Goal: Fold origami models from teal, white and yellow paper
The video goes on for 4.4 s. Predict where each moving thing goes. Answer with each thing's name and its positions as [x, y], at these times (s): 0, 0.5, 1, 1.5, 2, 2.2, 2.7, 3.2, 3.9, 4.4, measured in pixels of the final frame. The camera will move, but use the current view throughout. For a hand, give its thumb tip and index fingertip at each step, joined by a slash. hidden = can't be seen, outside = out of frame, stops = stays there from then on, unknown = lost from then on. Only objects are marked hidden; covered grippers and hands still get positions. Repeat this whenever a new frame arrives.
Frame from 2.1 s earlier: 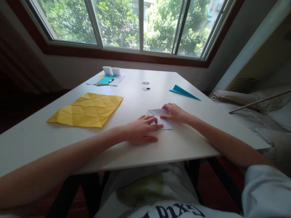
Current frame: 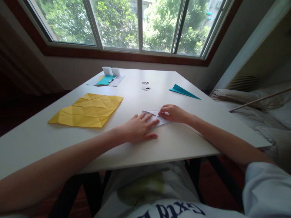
left hand: [158, 136]/[159, 121] [158, 136]/[159, 120] [158, 136]/[159, 121] [158, 136]/[160, 121] [158, 136]/[160, 121] [158, 136]/[159, 121] [157, 138]/[159, 122] [156, 137]/[158, 119] [153, 129]/[153, 115] [152, 126]/[151, 114]

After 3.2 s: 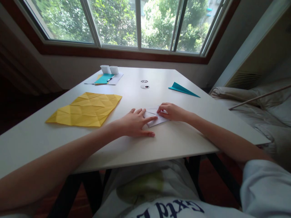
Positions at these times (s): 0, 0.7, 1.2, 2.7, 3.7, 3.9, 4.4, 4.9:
folded white paper: [153, 116] [153, 117] [153, 115] [155, 117] [154, 114] [154, 113] [155, 111] [155, 107]
left hand: [155, 136]/[157, 118] [152, 127]/[152, 113] [151, 125]/[150, 113] [146, 110]/[146, 111] [146, 107]/[144, 105] [145, 106]/[143, 104] [144, 106]/[143, 105] [141, 105]/[141, 103]
right hand: [160, 113]/[158, 114] [160, 114]/[158, 114] [160, 113]/[157, 114] [160, 114]/[157, 115] [159, 110]/[158, 100] [158, 109]/[157, 101] [159, 110]/[156, 106] [160, 105]/[159, 102]

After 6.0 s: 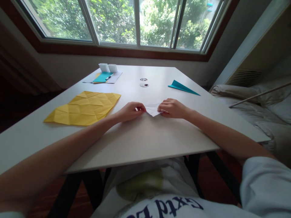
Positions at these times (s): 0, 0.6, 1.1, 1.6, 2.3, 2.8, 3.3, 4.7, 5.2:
left hand: [143, 112]/[146, 113] [150, 122]/[151, 113] [150, 128]/[153, 117] [150, 127]/[153, 118] [145, 113]/[146, 114] [145, 111]/[147, 113] [145, 113]/[148, 116] [146, 114]/[151, 115] [146, 115]/[150, 118]
right hand: [161, 112]/[160, 112] [161, 113]/[159, 114] [158, 118]/[158, 116] [161, 114]/[157, 114] [160, 109]/[162, 111] [161, 113]/[159, 112] [162, 113]/[159, 113] [161, 109]/[155, 108] [160, 111]/[155, 110]

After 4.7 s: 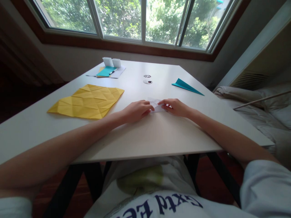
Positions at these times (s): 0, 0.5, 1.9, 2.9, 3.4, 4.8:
left hand: [149, 111]/[154, 112] [149, 112]/[153, 114] [143, 109]/[146, 110] [148, 117]/[153, 116] [148, 116]/[153, 116] [145, 110]/[146, 110]
right hand: [164, 106]/[158, 105] [163, 108]/[158, 107] [163, 108]/[158, 108] [163, 109]/[159, 109] [161, 111]/[156, 111] [159, 119]/[156, 119]

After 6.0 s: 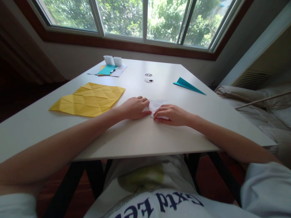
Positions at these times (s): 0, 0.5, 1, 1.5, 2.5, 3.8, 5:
folded white paper: [156, 107] [157, 107] [158, 111] [158, 114] [158, 112] [158, 113] [157, 115]
right hand: [158, 121]/[155, 121] [158, 120]/[154, 120] [166, 104]/[166, 102] [164, 106]/[168, 107] [162, 107]/[164, 105] [165, 107]/[168, 107] [161, 112]/[158, 111]

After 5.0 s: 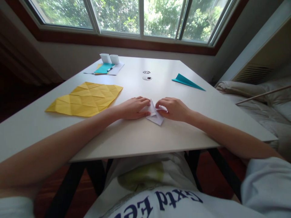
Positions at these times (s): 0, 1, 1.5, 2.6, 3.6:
folded white paper: [155, 113] [157, 116] [161, 117] [162, 117] [155, 108]
left hand: [150, 113]/[151, 106] [150, 115]/[158, 117] [149, 115]/[160, 121] [153, 117]/[161, 120] [149, 111]/[156, 112]
right hand: [159, 110]/[157, 109] [162, 114]/[159, 114] [160, 103]/[161, 100] [161, 99]/[161, 97] [156, 111]/[156, 101]

